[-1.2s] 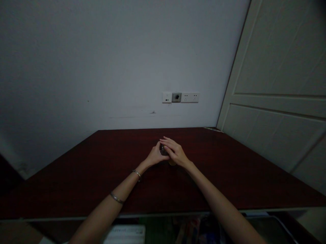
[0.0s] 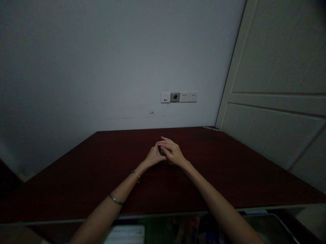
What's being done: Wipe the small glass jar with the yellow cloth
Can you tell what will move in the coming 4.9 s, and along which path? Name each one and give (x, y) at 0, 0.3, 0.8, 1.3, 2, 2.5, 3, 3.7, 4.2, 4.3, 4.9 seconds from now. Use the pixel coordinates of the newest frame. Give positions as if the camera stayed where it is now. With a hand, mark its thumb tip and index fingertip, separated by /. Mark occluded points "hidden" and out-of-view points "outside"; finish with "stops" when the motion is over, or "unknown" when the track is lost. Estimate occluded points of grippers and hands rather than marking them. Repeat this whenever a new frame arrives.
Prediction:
yellow cloth: (173, 160) (173, 159) (172, 161) (171, 162) (171, 158) (172, 158) (172, 160) (173, 163) (174, 160) (174, 158) (169, 152)
left hand: (169, 156)/(165, 144) (172, 161)/(168, 143) (172, 162)/(168, 143) (172, 156)/(168, 144) (170, 155)/(167, 143) (169, 155)/(167, 142) (173, 158)/(170, 142) (172, 159)/(166, 142) (173, 161)/(168, 142) (173, 161)/(169, 142) (167, 145)/(168, 145)
right hand: (162, 148)/(156, 145) (168, 140)/(163, 139) (166, 143)/(162, 141) (165, 146)/(159, 142) (167, 142)/(162, 138) (166, 143)/(162, 138) (164, 149)/(157, 145) (165, 143)/(161, 140) (168, 140)/(165, 138) (170, 139)/(166, 137) (163, 153)/(165, 135)

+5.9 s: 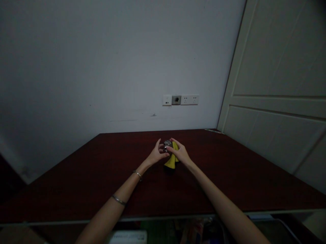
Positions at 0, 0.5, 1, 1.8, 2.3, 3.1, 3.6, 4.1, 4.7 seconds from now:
yellow cloth: (173, 155) (172, 159) (174, 155) (173, 155) (176, 148) (170, 144) stops
left hand: (169, 154)/(161, 138) (173, 159)/(166, 142) (174, 157)/(166, 141) (172, 154)/(165, 141) (174, 161)/(168, 143) (170, 154)/(163, 141) stops
right hand: (168, 147)/(170, 138) (170, 146)/(168, 139) (173, 143)/(173, 137) (172, 147)/(170, 140) (173, 143)/(173, 137) (165, 138)/(163, 136) (166, 144)/(164, 140) stops

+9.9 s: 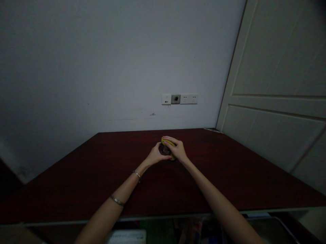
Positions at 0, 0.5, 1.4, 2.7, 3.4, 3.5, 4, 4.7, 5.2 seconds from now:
left hand: (170, 157)/(165, 144) (170, 158)/(165, 144) (162, 147)/(166, 147) (168, 154)/(162, 140) stops
right hand: (165, 142)/(163, 139) (166, 142)/(165, 138) (163, 152)/(165, 134) (165, 144)/(162, 141) (166, 140)/(165, 137) stops

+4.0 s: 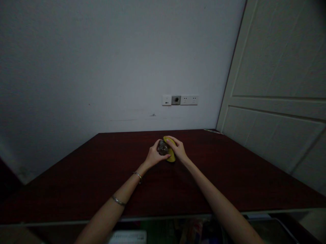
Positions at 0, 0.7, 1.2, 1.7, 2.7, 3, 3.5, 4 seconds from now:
right hand: (167, 141)/(165, 137) (168, 141)/(166, 137) (167, 142)/(165, 139) (166, 143)/(165, 140) (162, 150)/(160, 146) (167, 143)/(166, 138) (167, 142)/(166, 138) (165, 145)/(163, 141)

